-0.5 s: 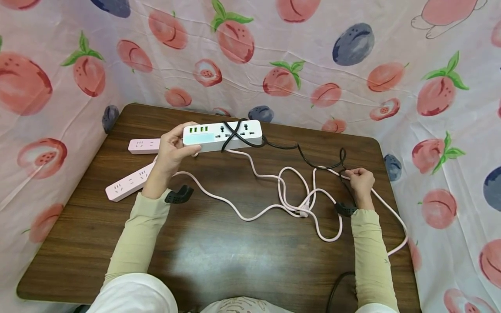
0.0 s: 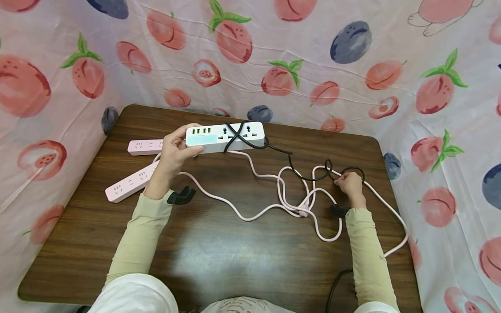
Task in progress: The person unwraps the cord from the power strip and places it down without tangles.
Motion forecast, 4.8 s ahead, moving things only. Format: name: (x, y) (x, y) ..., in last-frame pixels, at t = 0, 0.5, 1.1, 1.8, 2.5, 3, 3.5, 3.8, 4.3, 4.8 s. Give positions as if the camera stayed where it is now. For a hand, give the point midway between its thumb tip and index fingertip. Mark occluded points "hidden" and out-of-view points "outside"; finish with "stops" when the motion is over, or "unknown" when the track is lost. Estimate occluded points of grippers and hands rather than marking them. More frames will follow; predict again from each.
white power strip: (225, 136) (229, 138) (231, 141) (231, 146) (223, 135) (225, 150) (195, 138) (186, 144) (189, 155) hidden
black power cord: (321, 176) (320, 180) (298, 172) (293, 145) (284, 172) (305, 123) (311, 134) (308, 148) (303, 158) hidden
left hand: (194, 138) (198, 140) (201, 141) (202, 145) (193, 139) (195, 149) (168, 142) (160, 149) (165, 159) unknown
right hand: (328, 182) (322, 156) (269, 154) (282, 144) (279, 172) (313, 135) (343, 145) (339, 158) (328, 168) unknown

